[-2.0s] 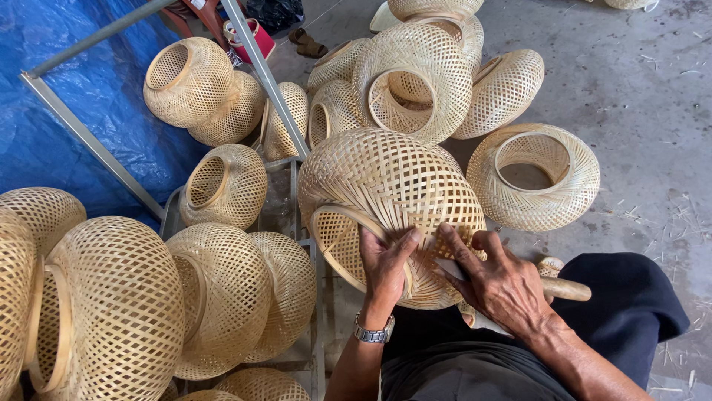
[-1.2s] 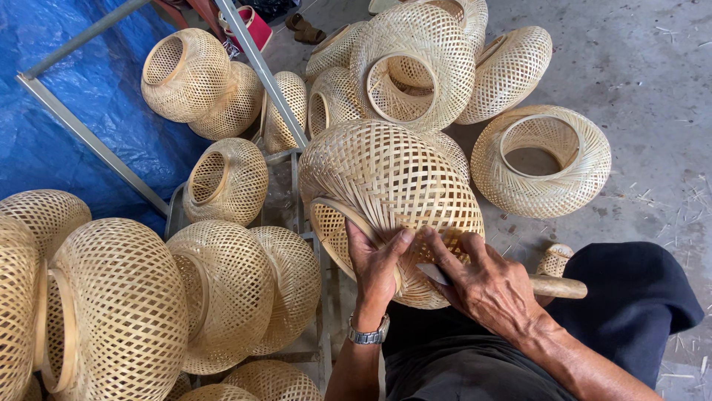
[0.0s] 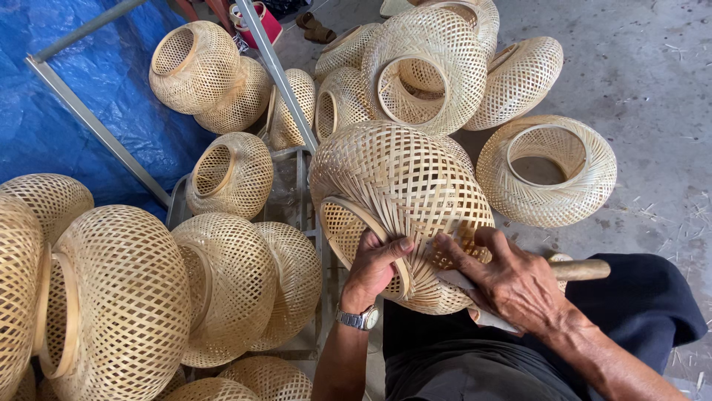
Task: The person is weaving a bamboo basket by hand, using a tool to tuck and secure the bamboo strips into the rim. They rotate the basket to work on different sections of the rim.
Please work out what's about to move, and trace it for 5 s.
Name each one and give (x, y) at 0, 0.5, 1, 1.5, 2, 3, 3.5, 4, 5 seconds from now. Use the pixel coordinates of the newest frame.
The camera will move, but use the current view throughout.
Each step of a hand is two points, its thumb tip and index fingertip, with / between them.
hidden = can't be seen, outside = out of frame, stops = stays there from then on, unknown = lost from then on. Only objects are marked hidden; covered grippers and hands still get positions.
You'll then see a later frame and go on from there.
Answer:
round woven bamboo basket: (402, 214) (401, 213) (399, 216) (404, 219) (393, 222) (391, 221) (383, 222) (383, 215) (381, 213)
wooden-handled knife: (525, 273) (531, 252) (535, 240) hidden hidden hidden hidden (488, 273) (487, 270)
left hand: (407, 245)/(408, 241) (409, 244)/(412, 242) (422, 248)/(421, 227) (415, 247)/(396, 212) (421, 272)/(347, 228) (411, 277)/(367, 242) (413, 276)/(365, 245) (424, 262)/(368, 228) (424, 257)/(372, 226)
right hand: (464, 274)/(442, 235) (482, 266)/(440, 236) (489, 266)/(441, 235) (475, 243)/(483, 187) (450, 268)/(472, 207) (447, 281)/(468, 223) (450, 281)/(466, 227) (445, 285)/(424, 259) (438, 273)/(431, 250)

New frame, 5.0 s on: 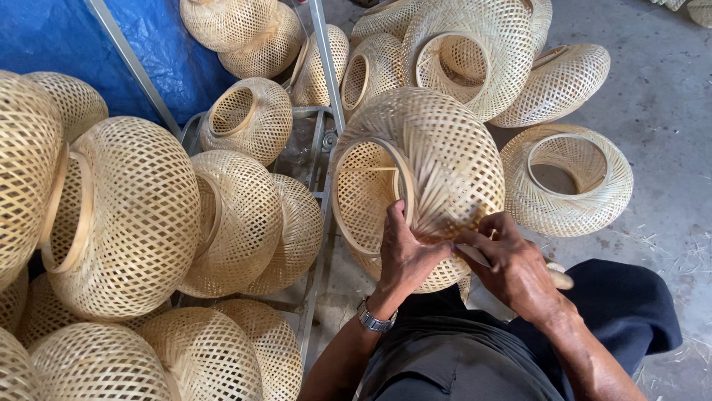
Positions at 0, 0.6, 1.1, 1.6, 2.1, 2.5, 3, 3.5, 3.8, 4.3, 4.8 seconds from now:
round woven bamboo basket: (418, 189) (437, 187) (440, 190) (428, 175) (427, 189) (426, 187) (423, 186) (429, 189) (431, 191) (427, 175) (423, 167)
wooden-handled knife: (514, 265) (528, 284) (534, 282) (534, 278) (525, 281) (523, 280) (520, 284) (543, 272) (544, 277) (605, 291) (594, 288)
left hand: (451, 241)/(404, 200) (432, 210)/(431, 200) (431, 188)/(439, 172) (454, 199)/(461, 182) (474, 210)/(463, 200) (469, 207)/(460, 198) (477, 216)/(466, 198) (474, 225)/(465, 218) (477, 238)/(453, 209) (475, 232)/(455, 204) (480, 236)/(459, 205)
right hand: (463, 258)/(462, 235) (480, 260)/(520, 203) (489, 259)/(527, 205) (500, 237)/(534, 203) (487, 249)/(523, 209) (486, 247)/(526, 211) (483, 252)/(520, 214) (512, 239)/(543, 208) (510, 236)/(535, 198) (531, 254)/(546, 211) (518, 250)/(547, 197)

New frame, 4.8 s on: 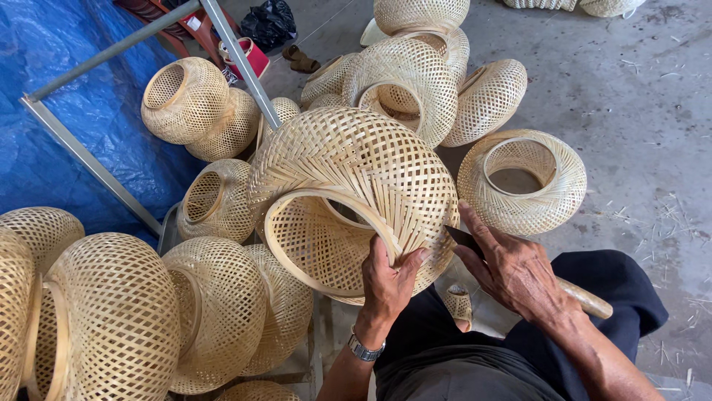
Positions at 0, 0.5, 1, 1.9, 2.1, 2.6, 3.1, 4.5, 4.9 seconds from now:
round woven bamboo basket: (355, 204) (354, 206) (365, 213) (372, 213) (374, 210) (383, 216) (384, 213) (369, 220) (367, 220)
wooden-handled knife: (528, 271) (532, 271) (528, 268) (516, 264) (496, 263) (497, 266) (497, 268) (471, 295) (468, 300)
left hand: (423, 250)/(398, 227) (426, 251)/(399, 230) (426, 252)/(404, 237) (417, 254)/(398, 232) (420, 250)/(404, 236) (372, 236)/(385, 231) (411, 217)/(399, 204) (427, 242)/(405, 213) (424, 242)/(400, 211)
right hand: (458, 254)/(465, 201) (458, 253)/(462, 201) (459, 255)/(448, 217) (471, 231)/(480, 210) (447, 243)/(461, 189) (458, 253)/(471, 199) (463, 255)/(475, 203) (436, 280)/(433, 222) (434, 284)/(432, 227)

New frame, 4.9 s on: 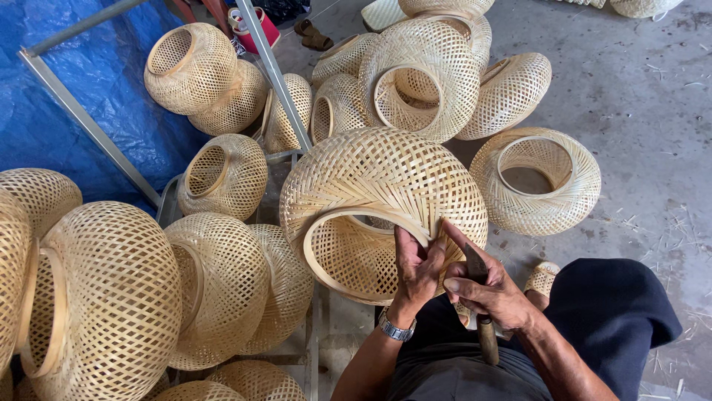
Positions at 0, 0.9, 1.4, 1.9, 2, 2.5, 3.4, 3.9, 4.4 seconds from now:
round woven bamboo basket: (383, 213) (384, 215) (386, 215) (386, 218) (386, 216) (386, 212) (368, 215) stops
wooden-handled knife: (483, 303) (518, 254) (521, 235) (531, 263) (531, 259) (512, 271) (518, 312) (485, 298) (485, 295)
left hand: (441, 240)/(418, 206) (443, 244)/(429, 217) (445, 249)/(434, 227) (438, 243)/(426, 221) (436, 241)/(426, 221) (438, 241)/(422, 218) (423, 232)/(390, 199) (432, 238)/(402, 206) (438, 240)/(407, 209)
right hand: (449, 285)/(449, 225) (466, 231)/(466, 215) (460, 232)/(463, 215) (482, 224)/(490, 207) (492, 222)/(504, 199) (464, 246)/(487, 196) (515, 264)/(501, 260) (454, 260)/(456, 273) (452, 255)/(457, 266)

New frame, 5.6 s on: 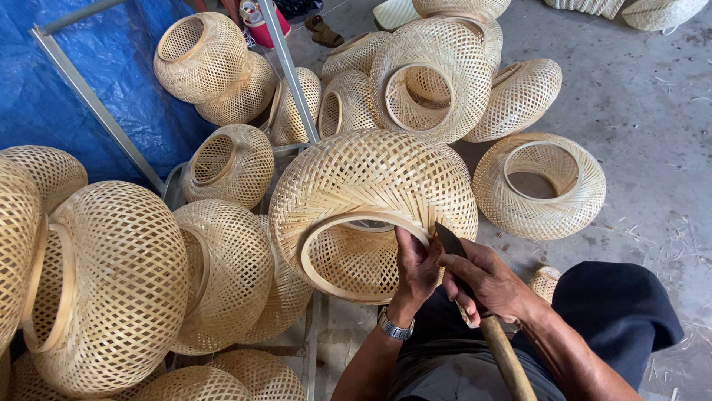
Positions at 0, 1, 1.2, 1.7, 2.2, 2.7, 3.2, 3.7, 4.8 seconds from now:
round woven bamboo basket: (373, 214) (377, 210) (380, 209) (385, 211) (385, 205) (394, 220) (410, 222) (412, 220) (407, 216)
wooden-handled knife: (483, 313) (507, 285) (504, 267) (501, 269) (503, 281) (525, 272) (533, 243) (535, 250) (528, 266)
left hand: (438, 238)/(416, 210) (415, 226)/(412, 223) (421, 227)/(415, 218) (434, 231)/(426, 219) (417, 208)/(415, 208) (425, 225)/(429, 204) (441, 233)/(457, 222) (443, 234)/(454, 231) (445, 240)/(454, 234)
right hand: (447, 256)/(447, 275) (472, 248)/(471, 244) (469, 235)/(487, 208) (466, 245)/(482, 208) (476, 244)/(479, 218) (486, 255)/(477, 224) (474, 270)/(455, 230) (479, 270)/(464, 232) (475, 271)/(471, 223)

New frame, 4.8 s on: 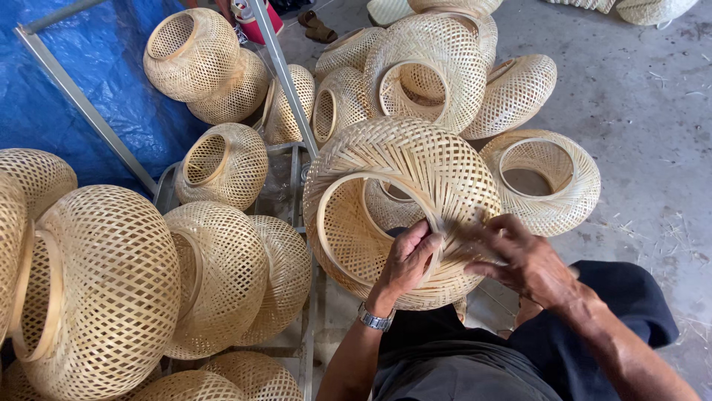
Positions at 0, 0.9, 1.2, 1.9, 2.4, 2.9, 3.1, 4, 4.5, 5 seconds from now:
round woven bamboo basket: (402, 213) (400, 209) (384, 206) (378, 213) (377, 217) (372, 219) (370, 219) (370, 219) (370, 219) (379, 213)
wooden-handled knife: (523, 263) (540, 299) (522, 289) (487, 279) (480, 275) (482, 277) (480, 277) (479, 289) (492, 278) (500, 255)
left hand: (440, 237)/(450, 231) (455, 226)/(442, 207) (449, 232)/(431, 203) (451, 234)/(434, 214) (453, 236)/(440, 217) (447, 228)/(439, 217) (448, 232)/(439, 222) (447, 229)/(442, 224) (445, 228)/(440, 219) (445, 236)/(438, 217)
right hand: (470, 268)/(467, 220) (512, 249)/(520, 214) (491, 259)/(496, 228) (453, 257)/(456, 211) (452, 257)/(453, 216) (451, 254)/(457, 209) (449, 254)/(454, 205) (459, 237)/(467, 203) (464, 230)/(462, 240) (459, 230)/(451, 229)

